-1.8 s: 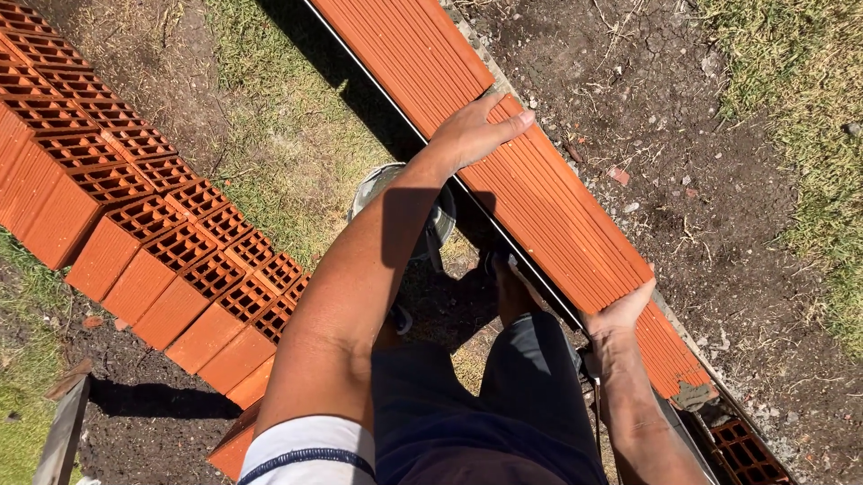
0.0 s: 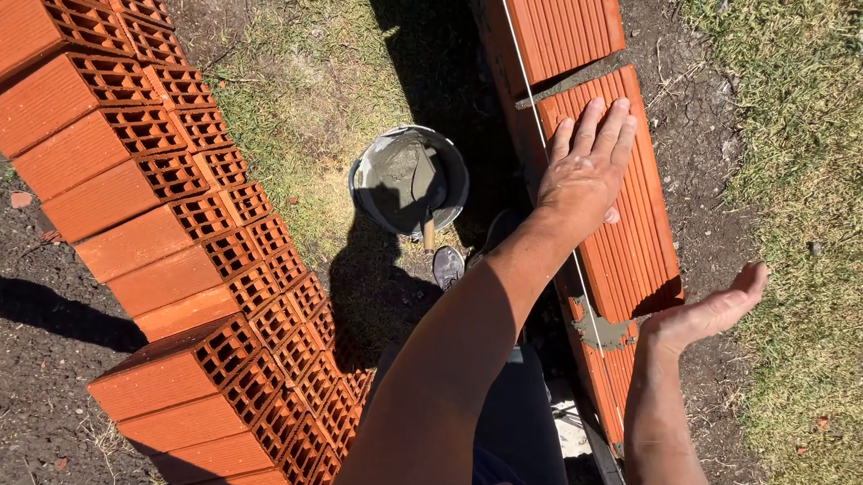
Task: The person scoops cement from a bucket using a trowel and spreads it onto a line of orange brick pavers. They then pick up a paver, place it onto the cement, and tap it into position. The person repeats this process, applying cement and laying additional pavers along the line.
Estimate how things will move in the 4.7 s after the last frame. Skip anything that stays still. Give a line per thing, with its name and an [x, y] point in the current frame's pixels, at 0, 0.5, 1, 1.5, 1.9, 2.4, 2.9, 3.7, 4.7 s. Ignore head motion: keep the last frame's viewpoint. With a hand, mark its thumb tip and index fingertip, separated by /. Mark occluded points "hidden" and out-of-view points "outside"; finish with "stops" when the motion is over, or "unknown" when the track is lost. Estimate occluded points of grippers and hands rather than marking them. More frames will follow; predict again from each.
orange ribbed hollow brick: [607, 195] [612, 188] [615, 184] [612, 182] [609, 177] [611, 195] [617, 200] [608, 187] [608, 187]
metal trowel with wooden handle: [426, 189] [426, 189] [426, 189] [426, 189] [426, 189] hidden hidden [401, 176] [455, 129]
left hand: [604, 219]/[631, 111] [610, 216]/[637, 108] [602, 194]/[613, 164] [608, 213]/[624, 144] [611, 238]/[618, 150] [606, 237]/[615, 142] [604, 222]/[617, 137] [327, 384]/[321, 363] [343, 371]/[340, 352]
right hand: [741, 298]/[768, 267] [717, 278]/[740, 253] [710, 62]/outside [639, 31]/outside [650, 28]/outside [668, 182]/[727, 130] [678, 206]/[729, 156] [415, 215]/[420, 227] [474, 166]/[481, 193]

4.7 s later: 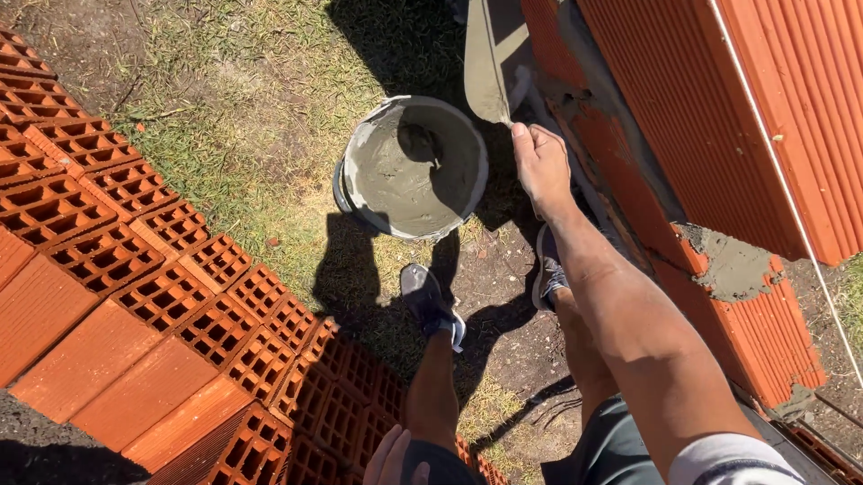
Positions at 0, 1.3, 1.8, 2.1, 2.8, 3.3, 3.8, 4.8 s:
metal trowel with wooden handle: [485, 74] [644, 306] [407, 200] outside outside outside outside outside
left hand: [424, 455]/[409, 427] [412, 471]/[398, 431] [416, 464]/[406, 426] [676, 413]/[656, 349] outside outside outside [842, 139]/outside
right hand: [517, 124]/[536, 158] [653, 350]/[640, 358] [464, 293]/[489, 317] outside outside [819, 31]/[798, 55] [841, 27]/[820, 57] [736, 2]/[716, 37]

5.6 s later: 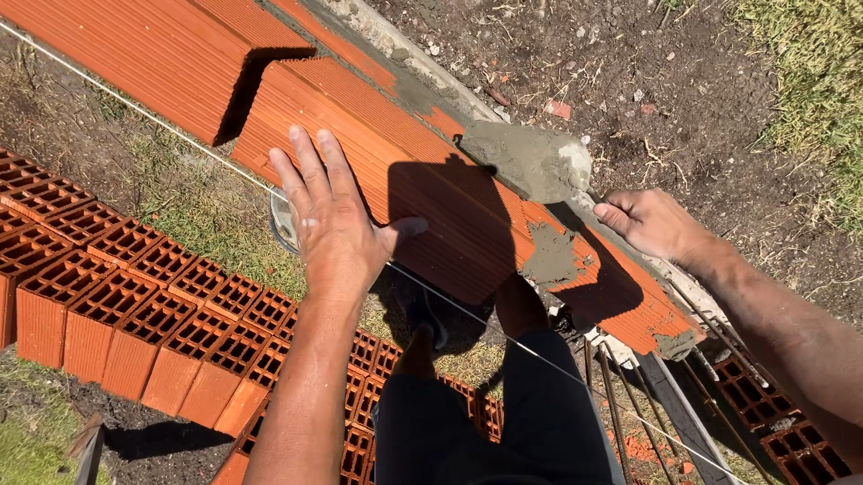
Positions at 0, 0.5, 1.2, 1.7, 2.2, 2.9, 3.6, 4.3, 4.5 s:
metal trowel with wooden handle: [535, 163] [597, 225] [303, 320] [758, 143] [593, 128] [541, 150] outside [583, 179] [565, 282]
left hand: [419, 226]/[321, 136] [328, 357]/[294, 328] [287, 462]/[268, 441] [464, 250]/[360, 148] [376, 190]/[383, 123] [489, 213]/[392, 124] [469, 228]/[373, 124] [459, 259]/[383, 144] [462, 260]/[382, 146]
right hand: [598, 213]/[605, 215] [674, 411]/[645, 369] [343, 427]/[354, 402] [742, 273]/[744, 256] [631, 228]/[621, 191] [601, 237]/[595, 194] [567, 111]/[554, 96] [574, 320]/[586, 313] [563, 388]/[570, 391]

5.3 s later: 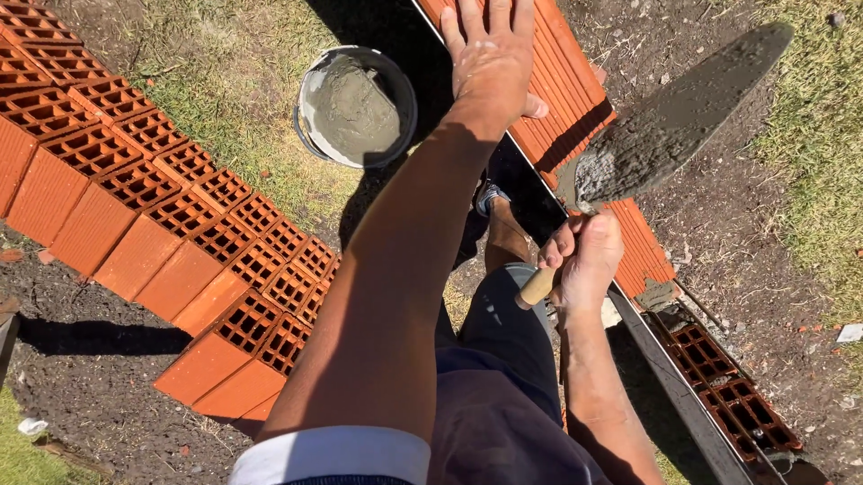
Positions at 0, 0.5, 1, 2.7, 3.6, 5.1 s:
metal trowel with wooden handle: [663, 128] [649, 145] [674, 129] [447, 247] [467, 84] [377, 140]
left hand: [542, 124]/outside [542, 126]/outside [541, 124]/outside [305, 343]/[293, 316] [364, 325]/[356, 301] [339, 348]/[337, 327]
right hand: [592, 218]/[573, 233] [585, 219]/[569, 237] [594, 212]/[575, 230] [443, 317]/[446, 318] [459, 143]/[466, 169] [382, 191]/[386, 202]

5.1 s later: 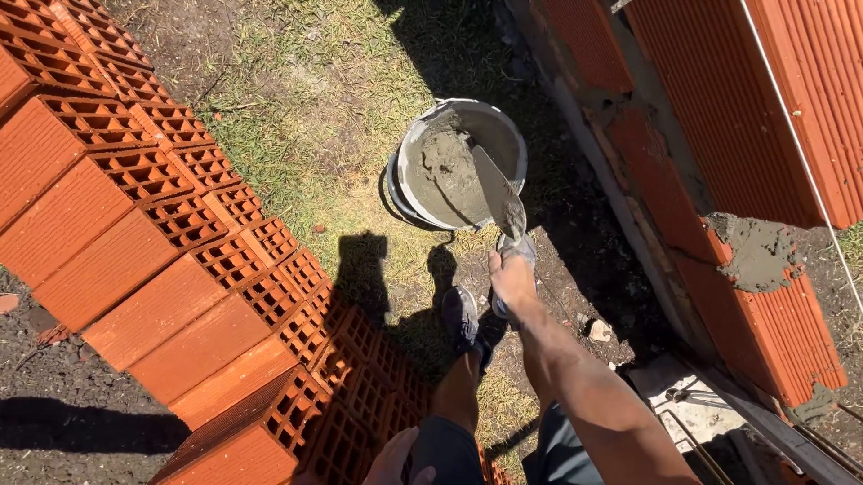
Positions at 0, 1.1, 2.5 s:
metal trowel with wooden handle: [500, 195] outside [545, 202]
left hand: [434, 457]/[419, 423] [489, 429]/[475, 378] [464, 456]/[447, 414]
right hand: [496, 253]/[498, 266] [777, 439]/[780, 453] [543, 300]/[554, 320]

